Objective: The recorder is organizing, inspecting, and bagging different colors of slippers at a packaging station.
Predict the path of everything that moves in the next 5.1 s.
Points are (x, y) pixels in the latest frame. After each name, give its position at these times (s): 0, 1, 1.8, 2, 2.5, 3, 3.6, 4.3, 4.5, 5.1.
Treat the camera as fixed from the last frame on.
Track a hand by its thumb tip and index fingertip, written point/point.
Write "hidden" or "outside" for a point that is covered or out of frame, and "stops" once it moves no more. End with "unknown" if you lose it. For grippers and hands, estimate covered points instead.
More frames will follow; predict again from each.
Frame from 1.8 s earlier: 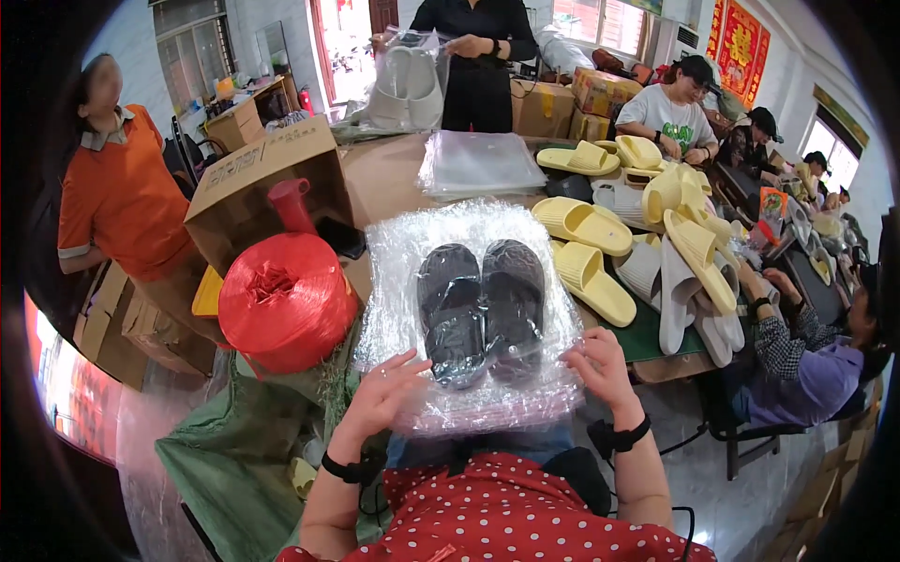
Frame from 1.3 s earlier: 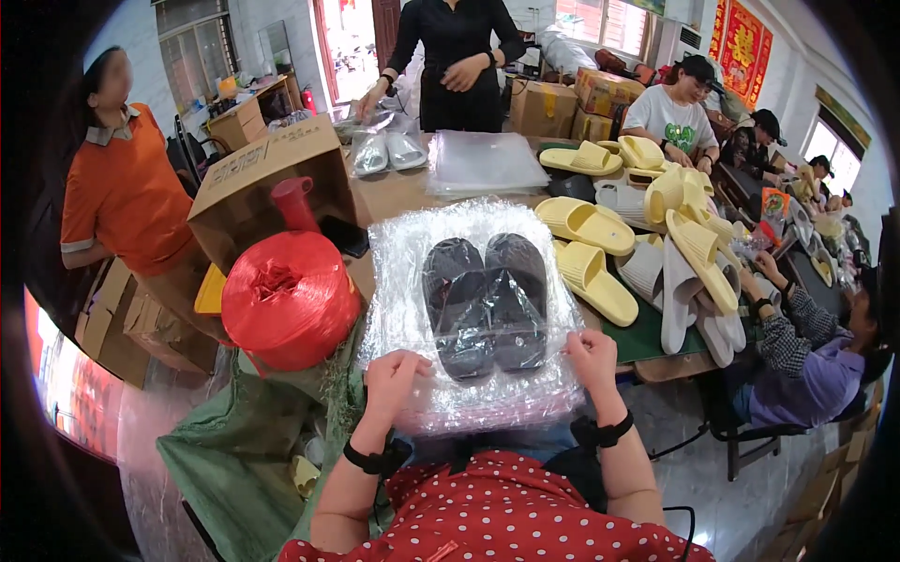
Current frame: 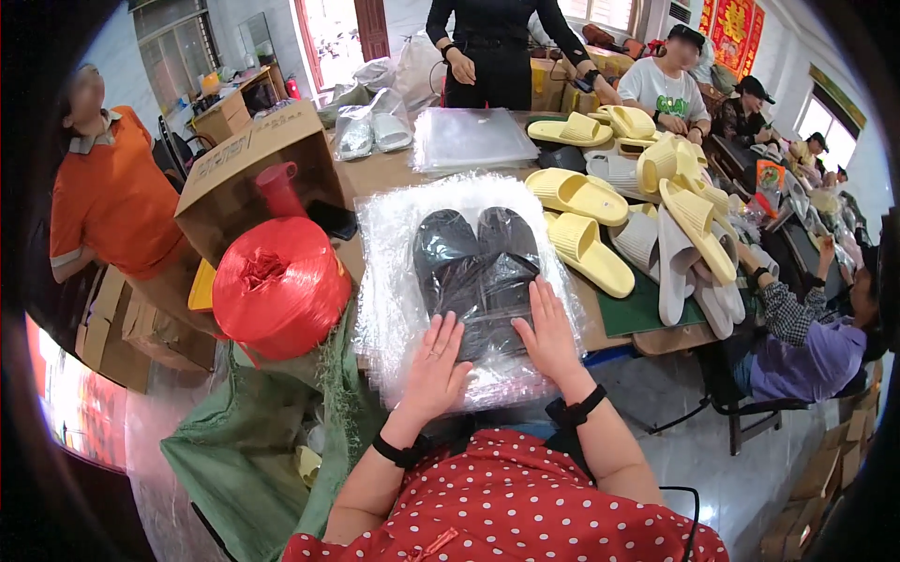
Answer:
black slippers in clear bag: (475, 281) (479, 269) (459, 254) (423, 272) (199, 413) (318, 452) hidden hidden hidden hidden
pair of yellow slippers: (581, 222) (581, 222) (581, 222) (581, 222) (581, 222) (581, 222) (581, 222) (581, 222) (580, 215) (608, 176)
left hand: (468, 366)/(459, 326) (464, 335)/(439, 318) (452, 364)/(465, 339) (428, 372)/(422, 341) (253, 460)/(241, 457) (324, 471)/(333, 474) (465, 377)/(466, 340) (474, 368)/(467, 334) stops
right hand: (517, 322)/(535, 284) (517, 324)/(545, 284) (496, 331)/(524, 301) (480, 355)/(500, 311) (468, 357)/(483, 318) unknown

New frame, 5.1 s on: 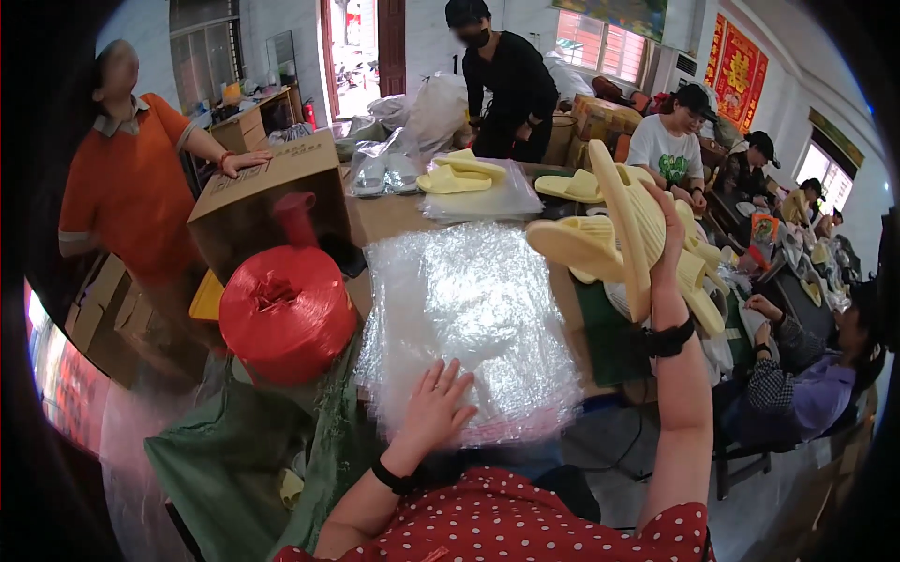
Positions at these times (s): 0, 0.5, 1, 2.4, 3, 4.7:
pair of yellow slippers: (607, 236) (453, 344) (444, 360) (532, 309) (606, 376) (473, 315)
left hand: (472, 408)/(467, 376) (476, 407)/(472, 375) (481, 413)/(466, 371) (480, 419)/(474, 375) (469, 365)/(466, 344) (423, 398)/(409, 355)
right hand: (646, 203)/(636, 183) (480, 323)/(473, 305) (454, 359)/(466, 341) (537, 303)/(545, 310) (603, 387)/(605, 367) (477, 404)/(476, 372)

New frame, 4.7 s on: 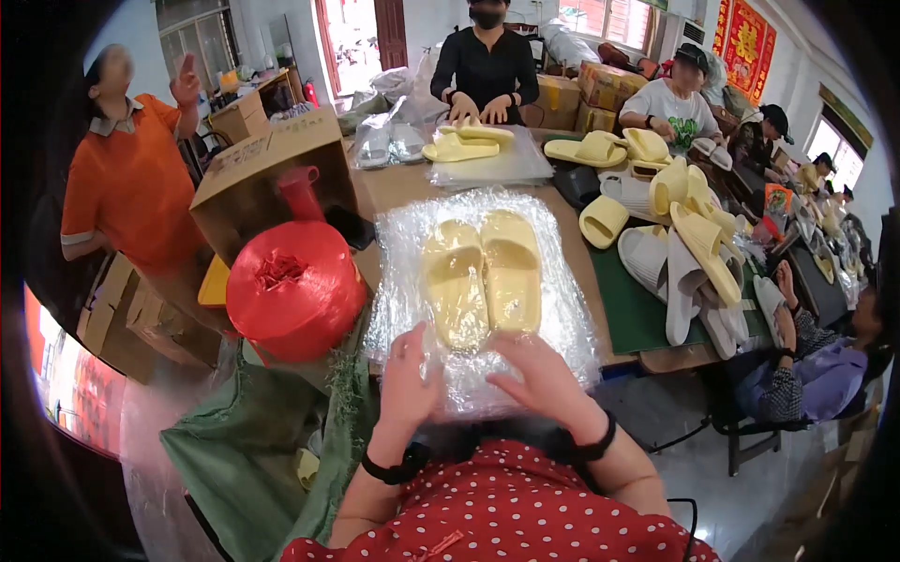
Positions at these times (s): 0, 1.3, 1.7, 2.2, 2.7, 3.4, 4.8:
pair of yellow slippers: (482, 278) (482, 278) (482, 278) (492, 296) (486, 292) (488, 282) (489, 285)
left hand: (438, 369)/(422, 325) (415, 382)/(429, 357) (424, 382)/(430, 354) (426, 366)/(432, 367) (427, 331)/(426, 356) (472, 353)/(458, 317) (473, 347)/(425, 313)
right hand: (492, 375)/(492, 341) (596, 357)/(582, 338) (582, 371)/(573, 361) (592, 349)/(593, 351) (552, 340)/(558, 311) (494, 364)/(502, 323) (522, 332)/(547, 295)

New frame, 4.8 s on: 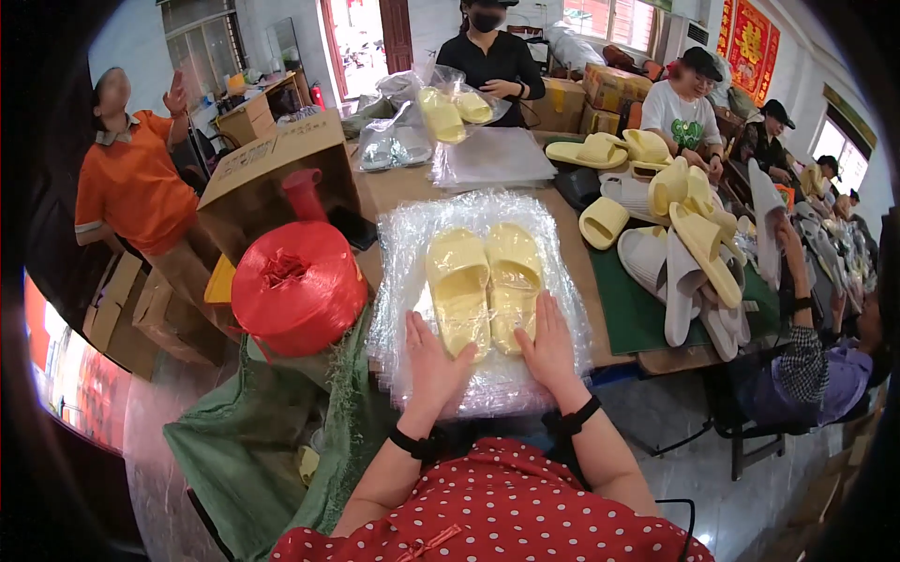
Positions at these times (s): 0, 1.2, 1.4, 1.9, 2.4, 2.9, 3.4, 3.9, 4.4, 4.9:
pair of yellow slippers: (485, 285) (506, 289) (472, 293) (189, 399) (320, 451) hidden hidden hidden hidden hidden
clear plastic bag: (484, 292) (500, 290) (472, 293) (191, 399) (320, 451) hidden hidden hidden hidden hidden
pair of light grey slippers: hidden (702, 205) (702, 205) (702, 205) (702, 205) (702, 205) (713, 202) (682, 146) (525, 210) (461, 310)
left hand: (470, 346)/(423, 313) (474, 377)/(473, 346) (449, 384)/(440, 352) (231, 436)/(217, 432) (289, 415)/(274, 413) (471, 369)/(466, 329) (476, 370)/(468, 332) (477, 369)/(470, 332) (477, 370)/(473, 331) (472, 364)/(458, 320)
right hand: (519, 332)/(544, 295) (520, 354)/(544, 325) (500, 372)/(519, 331) (502, 367)/(511, 335) (504, 368)/(512, 335) (498, 370)/(508, 337) (693, 210)/(713, 202) (676, 167)/(689, 160) (536, 233)/(555, 212) (421, 329)/(433, 306)

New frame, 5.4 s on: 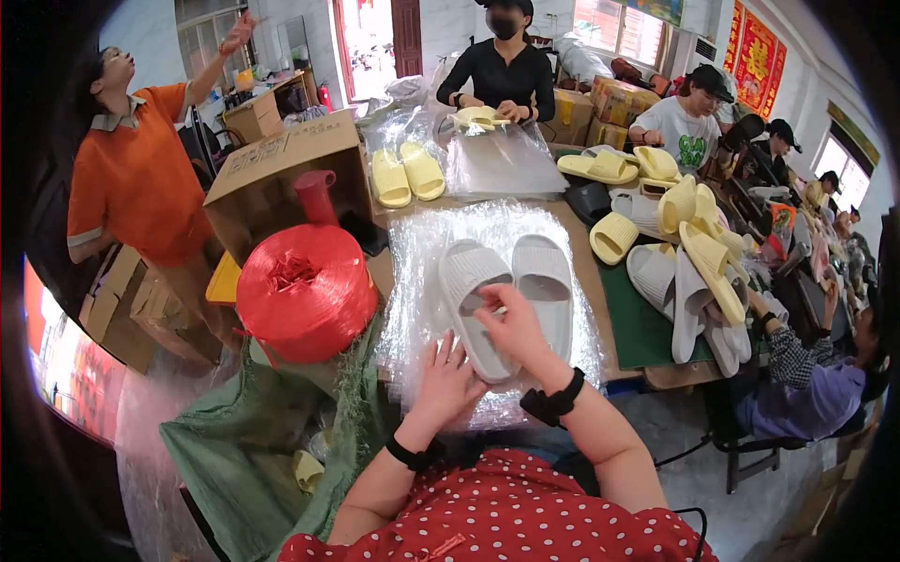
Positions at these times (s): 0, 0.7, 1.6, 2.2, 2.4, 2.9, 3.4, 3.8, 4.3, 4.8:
pair of light grey slippers: (503, 299) (548, 295) (614, 402) (556, 374) (553, 381) (527, 346) (497, 266) (490, 292) stops
clear plastic bag: (471, 239) (471, 239) (493, 310) (481, 297) (486, 292) (488, 301) (517, 295) (483, 303) (502, 304) (477, 309)
left hand: (487, 383)/(475, 351) (492, 388)/(485, 348) (489, 327)/(491, 312) (484, 320)/(490, 308) (494, 330)/(501, 312) (521, 370)/(537, 345) (496, 380)/(517, 354) (439, 369)/(420, 328) (427, 372)/(415, 334) (423, 378)/(430, 352)
right hand: (478, 311)/(488, 296) (547, 287)/(560, 292) (596, 393)/(591, 368) (570, 389)/(578, 380) (558, 395)/(571, 387) (530, 365)/(540, 360) (489, 277)/(506, 277) (517, 397)/(515, 388) (578, 352)/(590, 326) (594, 369)/(582, 350)

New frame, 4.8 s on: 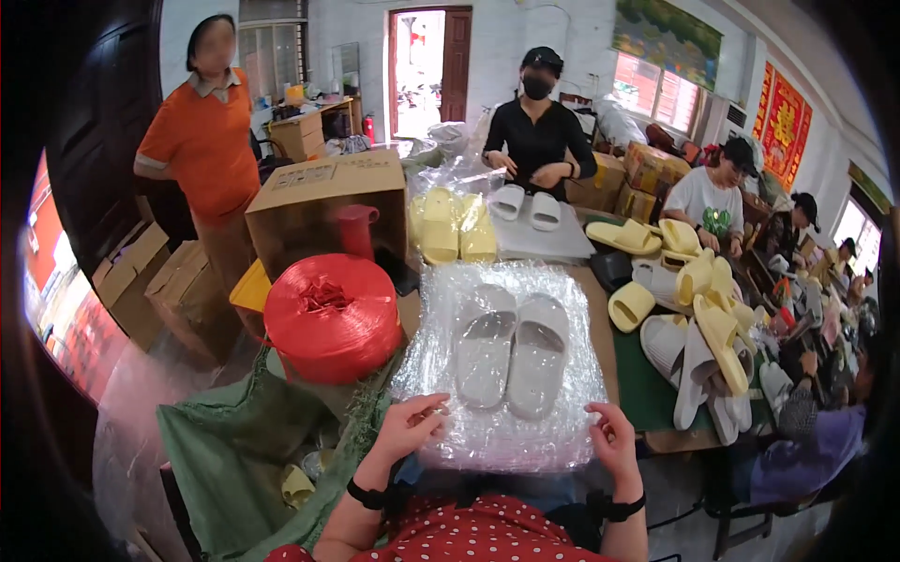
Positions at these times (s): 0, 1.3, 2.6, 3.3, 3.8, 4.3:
clear plastic bag: (506, 362) (510, 370) (505, 367) (511, 352) (522, 345) (512, 351)
left hand: (433, 419)/(443, 396) (456, 388)/(456, 400) (483, 407)/(450, 370) (483, 414)/(468, 380) (447, 427)/(455, 389) (484, 450)/(488, 415)
right hand: (597, 429)/(588, 411) (599, 388)/(600, 394) (530, 402)/(560, 374) (530, 405)/(562, 376) (546, 421)/(602, 382) (525, 424)/(545, 394)

